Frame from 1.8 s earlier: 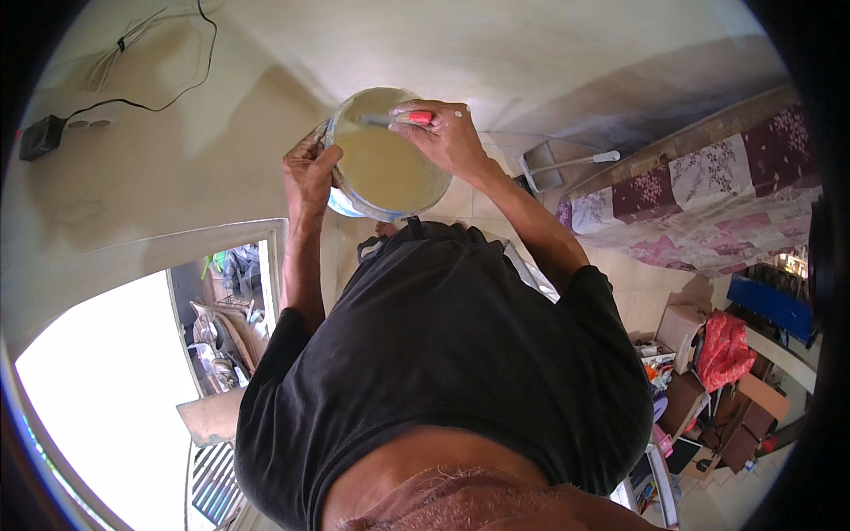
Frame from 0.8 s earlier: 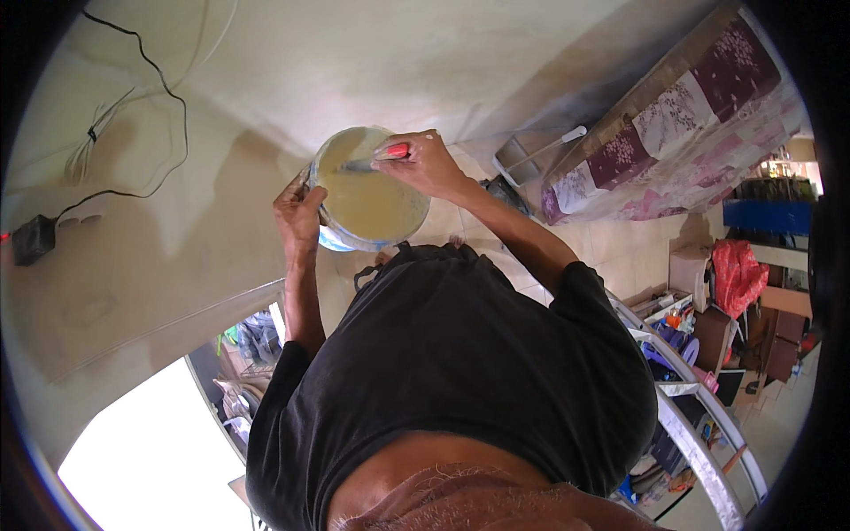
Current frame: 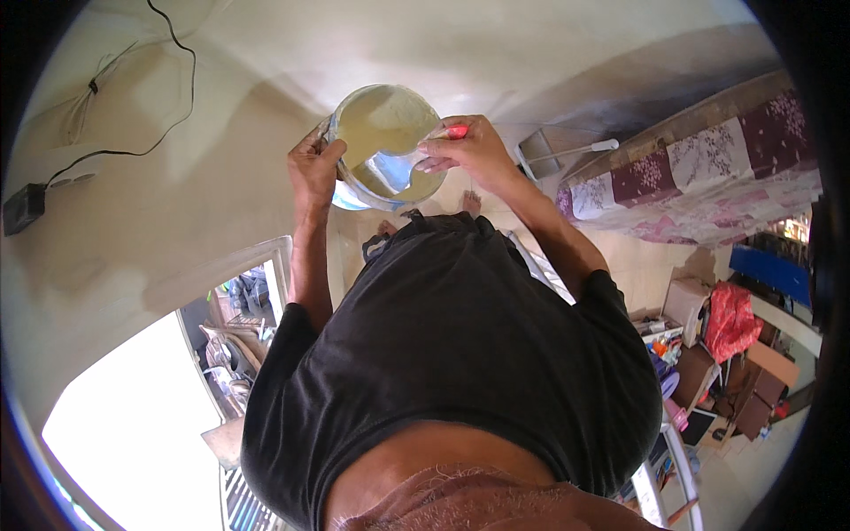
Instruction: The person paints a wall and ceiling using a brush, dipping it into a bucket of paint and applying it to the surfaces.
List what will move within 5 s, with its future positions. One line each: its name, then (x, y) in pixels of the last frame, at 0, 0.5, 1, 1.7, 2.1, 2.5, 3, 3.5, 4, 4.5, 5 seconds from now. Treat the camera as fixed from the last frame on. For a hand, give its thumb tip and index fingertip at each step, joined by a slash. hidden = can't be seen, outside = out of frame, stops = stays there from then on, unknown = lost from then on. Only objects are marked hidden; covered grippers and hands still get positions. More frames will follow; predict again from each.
paint bucket: (385, 149) (415, 134) (414, 124) (423, 122) (417, 121) (413, 123) (372, 138) (348, 169) (328, 167) stops
paintbrush with red-tipped handle: (412, 158) (445, 82) (451, 136) (472, 68) (448, 130) (485, 61) (511, 32) (594, 54) (472, 36) (592, 59) (523, 39)
left hand: (342, 140)/(343, 119) (363, 131)/(362, 111) (369, 118)/(366, 97) (373, 119)/(369, 99) (370, 115)/(365, 94) (362, 119)/(358, 100) (322, 141)/(317, 125) (305, 167)/(301, 155) (284, 173)/(279, 165) (285, 168)/(282, 161) (285, 165)/(280, 156)
right hand: (424, 143)/(421, 142) (461, 94)/(461, 78) (467, 124)/(460, 125) (493, 85)/(489, 72) (466, 124)/(459, 120) (501, 74)/(500, 64) (517, 45)/(519, 38) (588, 67)/(590, 64) (479, 51)/(481, 42) (586, 67)/(592, 67) (527, 55)/(531, 48)

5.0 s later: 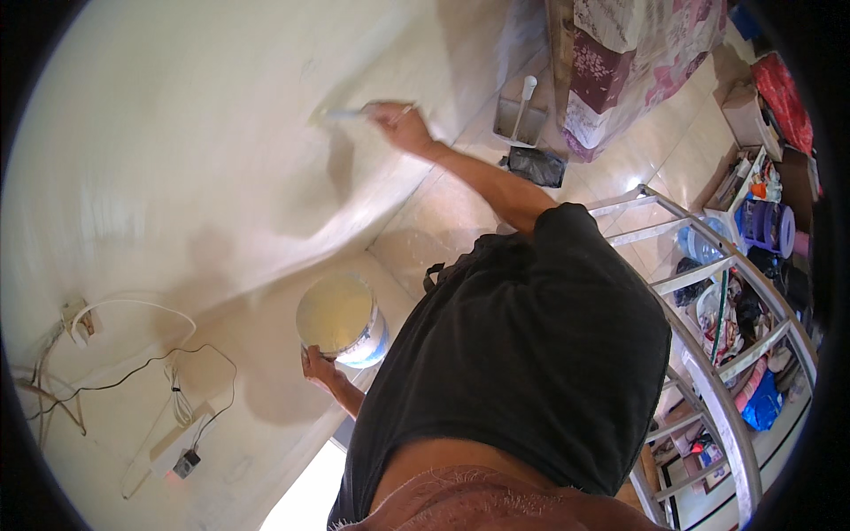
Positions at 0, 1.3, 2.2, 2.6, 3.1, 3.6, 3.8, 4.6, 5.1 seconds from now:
paint bucket: (341, 320) (353, 301) (356, 302) (369, 310) (358, 311) (363, 300) (362, 300) (364, 253) (375, 252)
paintbrush with red-tipped handle: (355, 114) outside outside (353, 108) (389, 56) (410, 35) (331, 142) (376, 238) (395, 246)
left hand: (314, 345)/(309, 338) (323, 325)/(320, 319) (329, 330)/(323, 332) (341, 333)/(333, 338) (339, 333)/(333, 338) (340, 323)/(332, 328) (340, 316)/(332, 319) (329, 271)/(318, 267) (339, 271)/(328, 268)
right hand: (371, 120)/(368, 110) outside outside (372, 124)/(368, 114) (404, 64)/(403, 57) (410, 56)/(417, 53) (353, 144)/(350, 132) (379, 218)/(377, 227) (388, 228)/(387, 237)

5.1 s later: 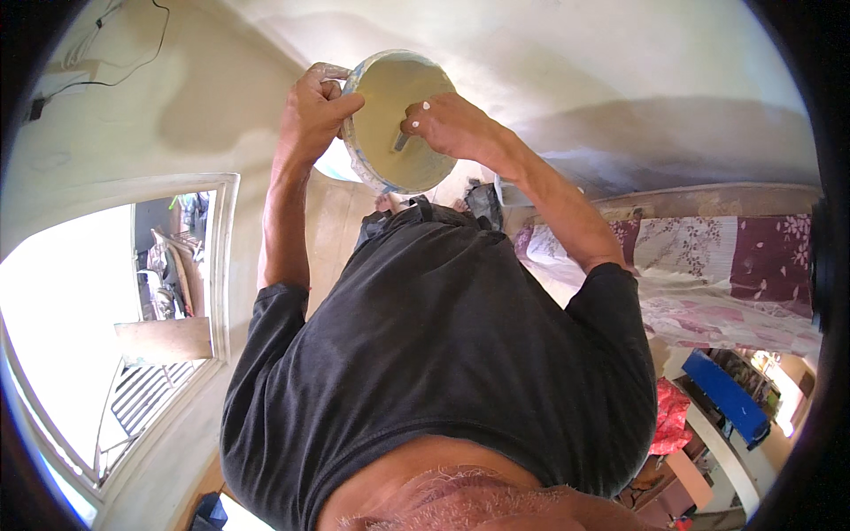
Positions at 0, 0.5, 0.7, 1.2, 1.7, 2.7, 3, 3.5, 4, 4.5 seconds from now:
paint bucket: (394, 123) (390, 122) (385, 121) (387, 124) (386, 122) (393, 119) (396, 117) (372, 123) (340, 134) (305, 147)
paintbrush with red-tipped handle: (402, 138) (426, 73) (412, 126) (414, 72) (423, 139) (422, 121) (483, 60) (529, 30) (660, 135) (485, 17)
left hand: (359, 96)/(350, 82) (342, 106)/(336, 88) (337, 104)/(331, 85) (335, 109)/(327, 90) (343, 105)/(334, 88) (348, 98)/(345, 80) (344, 97)/(344, 80) (327, 102)/(319, 86) (298, 126)/(286, 113) (271, 133)/(257, 123)
right hand: (419, 124)/(406, 126) (444, 96)/(445, 92) (432, 127)/(431, 116) (435, 94)/(431, 83) (443, 137)/(440, 126) (440, 123)/(437, 114) (499, 78)/(501, 66) (539, 54)/(545, 48) (648, 141)/(653, 143) (491, 48)/(499, 39)

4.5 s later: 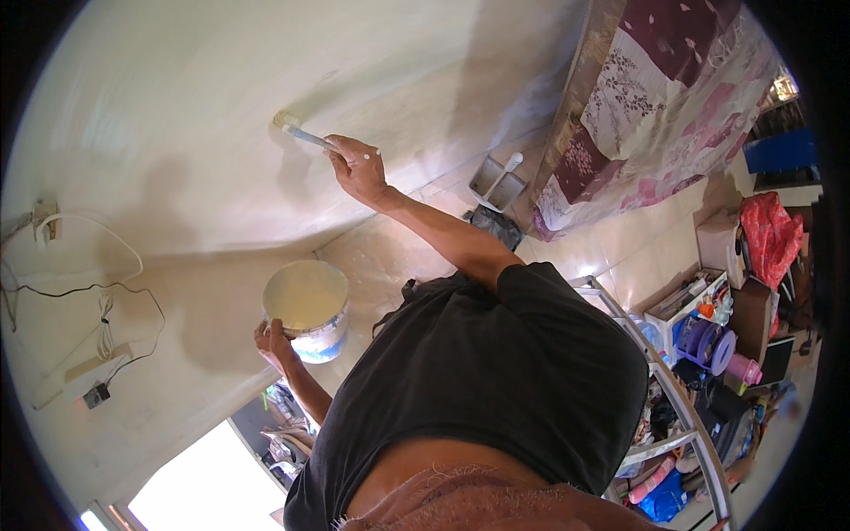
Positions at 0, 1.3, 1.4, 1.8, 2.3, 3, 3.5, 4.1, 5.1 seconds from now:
paint bucket: (308, 309) (308, 298) (309, 298) (313, 304) (305, 300) (309, 298) (317, 278) (309, 290) (321, 291)
paintbrush with red-tipped handle: (309, 137) (481, 52) (526, 46) (389, 102) (494, 55) (373, 119) (573, 56) (417, 91) (344, 181)
left hand: (277, 319)/(265, 317) (280, 317)/(272, 313) (281, 318)/(273, 313) (285, 323)/(276, 318) (278, 321)/(270, 317) (281, 314)/(271, 310) (284, 296)/(275, 292) (280, 306)/(274, 299) (291, 306)/(283, 303)
right hand: (335, 150)/(333, 139) (488, 69)/(490, 63) (525, 61)/(528, 60) (401, 124)/(404, 111) (501, 75)/(505, 66) (395, 134)/(394, 123) (566, 66)/(569, 64) (437, 102)/(437, 95) (369, 181)/(362, 171)

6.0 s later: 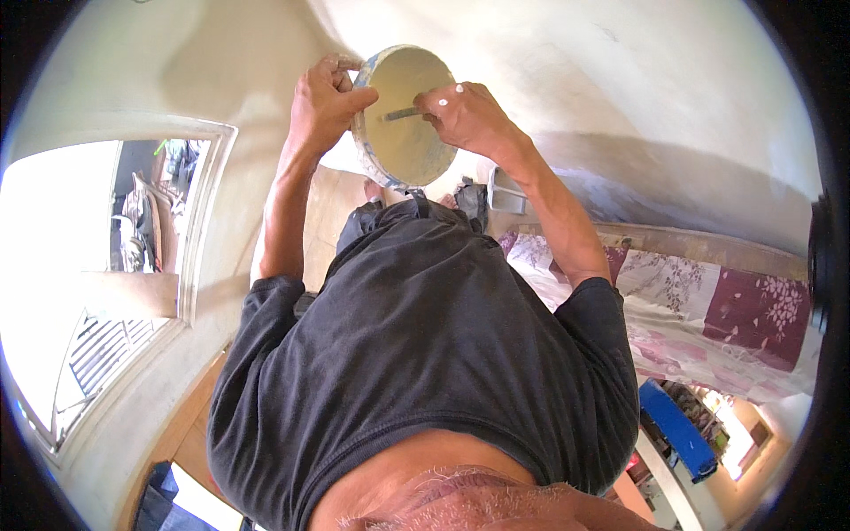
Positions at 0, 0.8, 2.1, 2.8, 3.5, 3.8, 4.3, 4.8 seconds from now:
paint bucket: (401, 117) (427, 101) (433, 100) (435, 95) (439, 102) (446, 95) stops
paintbrush with red-tipped handle: (405, 113) (444, 111) (499, 70) (475, 112) (520, 70) (475, 118) (527, 77) (560, 67)
left hand: (370, 92)/(356, 75) (385, 66)/(380, 51) (400, 63)/(387, 49) (414, 61)/(401, 45) (394, 63)/(396, 41) (402, 62)/(401, 41) (407, 64)/(406, 46) (405, 53)/(400, 36)
right hand: (434, 114)/(423, 107) (463, 109)/(460, 102) (487, 73)/(496, 70) (479, 103)/(482, 94) (513, 87)/(523, 80) (483, 110)/(486, 108) (522, 93)/(532, 85) (602, 68)/(595, 63)

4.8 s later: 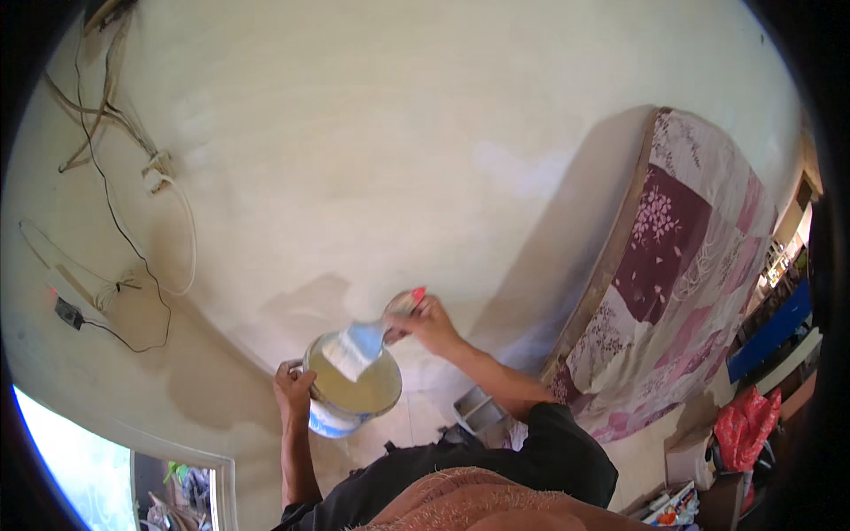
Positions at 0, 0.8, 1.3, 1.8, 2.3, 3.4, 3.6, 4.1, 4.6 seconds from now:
paint bucket: (351, 384) (316, 398) (314, 393) (310, 384) (295, 390) (303, 390) (311, 388) (327, 389) (325, 395)
left hand: (311, 372)/(305, 363) (278, 395)/(271, 388) (277, 390)/(268, 387) (272, 381)/(262, 378) (265, 387)/(253, 385) (275, 387)/(262, 387) (282, 389)/(266, 386) (293, 387)/(282, 383) (291, 397)/(280, 394)

